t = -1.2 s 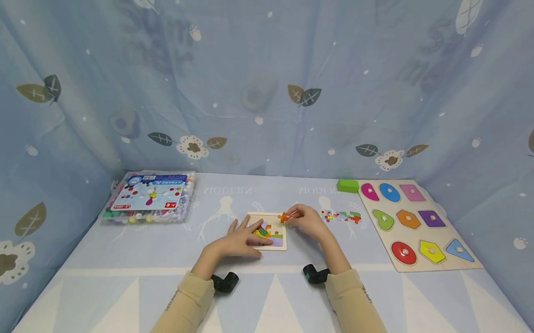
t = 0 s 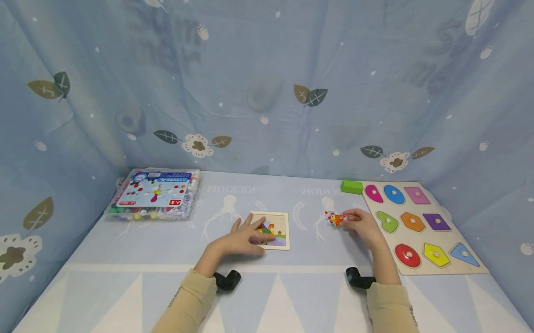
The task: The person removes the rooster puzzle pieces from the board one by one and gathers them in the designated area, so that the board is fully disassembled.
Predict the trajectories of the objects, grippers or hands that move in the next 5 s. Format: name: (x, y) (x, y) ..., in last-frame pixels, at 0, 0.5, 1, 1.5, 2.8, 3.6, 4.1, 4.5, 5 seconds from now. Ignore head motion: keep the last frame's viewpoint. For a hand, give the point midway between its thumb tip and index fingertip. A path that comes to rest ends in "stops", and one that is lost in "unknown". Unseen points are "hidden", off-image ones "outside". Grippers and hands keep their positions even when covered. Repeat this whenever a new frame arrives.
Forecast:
orange jigsaw piece: (336, 220) (352, 226) (360, 231) (360, 231) hidden (361, 231) stops
left hand: (267, 244) (256, 229) (254, 230) unknown
right hand: (341, 218) (356, 225) (364, 229) (365, 229) (334, 212) (290, 217) (271, 225) stops

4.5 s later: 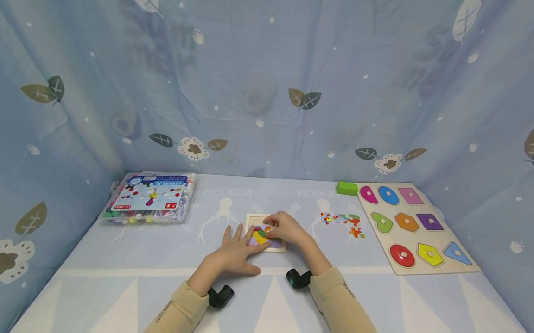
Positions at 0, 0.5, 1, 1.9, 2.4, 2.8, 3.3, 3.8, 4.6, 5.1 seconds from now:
green and orange jigsaw piece: (264, 233) (264, 232) (272, 230) (327, 226) (338, 232) (343, 236) stops
right hand: (261, 230) (263, 227) (273, 222) (327, 219) (338, 225) (342, 228) (341, 224) (319, 214) (273, 219) (256, 231)

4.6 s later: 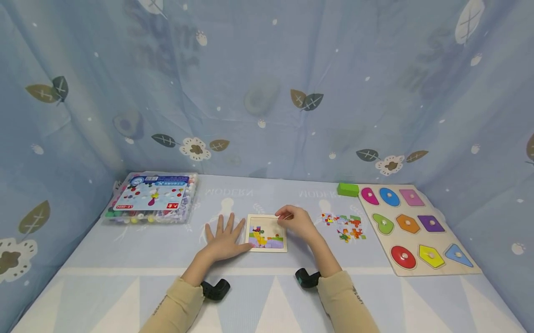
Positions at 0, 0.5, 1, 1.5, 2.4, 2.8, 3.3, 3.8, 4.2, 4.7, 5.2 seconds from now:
purple, yellow and green jigsaw piece: (256, 232) (256, 232) (257, 233) (259, 230) (310, 225) (322, 227) (330, 233) stops
right hand: (274, 220) (257, 232) (256, 231) (261, 227) (311, 223) (325, 225) (331, 231) (331, 229) (313, 225) (281, 239) (276, 244)

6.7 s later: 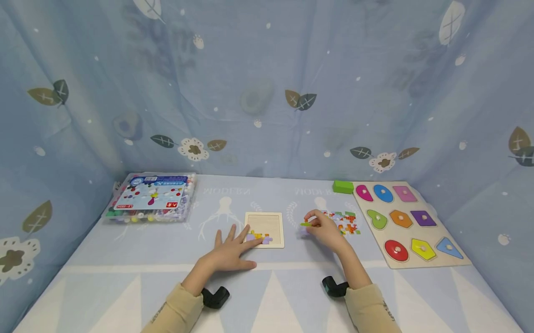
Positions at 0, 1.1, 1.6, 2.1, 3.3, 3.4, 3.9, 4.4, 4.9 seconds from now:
lavender jigsaw corner piece with green stripe: (305, 228) (351, 236) (359, 241) stops
right hand: (304, 225) (352, 233) (359, 238) (358, 236) (309, 215) (302, 215) (275, 224) (264, 240) (263, 239)

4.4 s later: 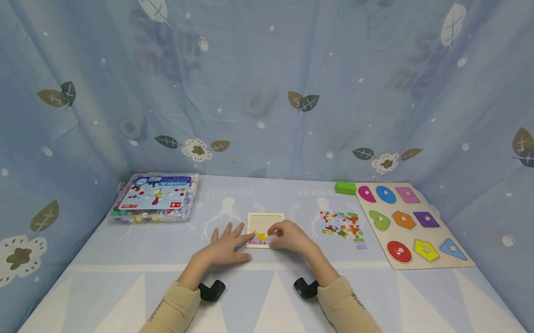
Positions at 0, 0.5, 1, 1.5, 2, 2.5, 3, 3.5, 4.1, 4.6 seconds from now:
yellow and lavender jigsaw piece: (264, 239) (263, 238) (281, 230) (312, 227) (332, 233) (339, 241) stops
right hand: (267, 240) (266, 239) (282, 230) (314, 228) (334, 233) (341, 239) (328, 223) (299, 218) (264, 230) unknown

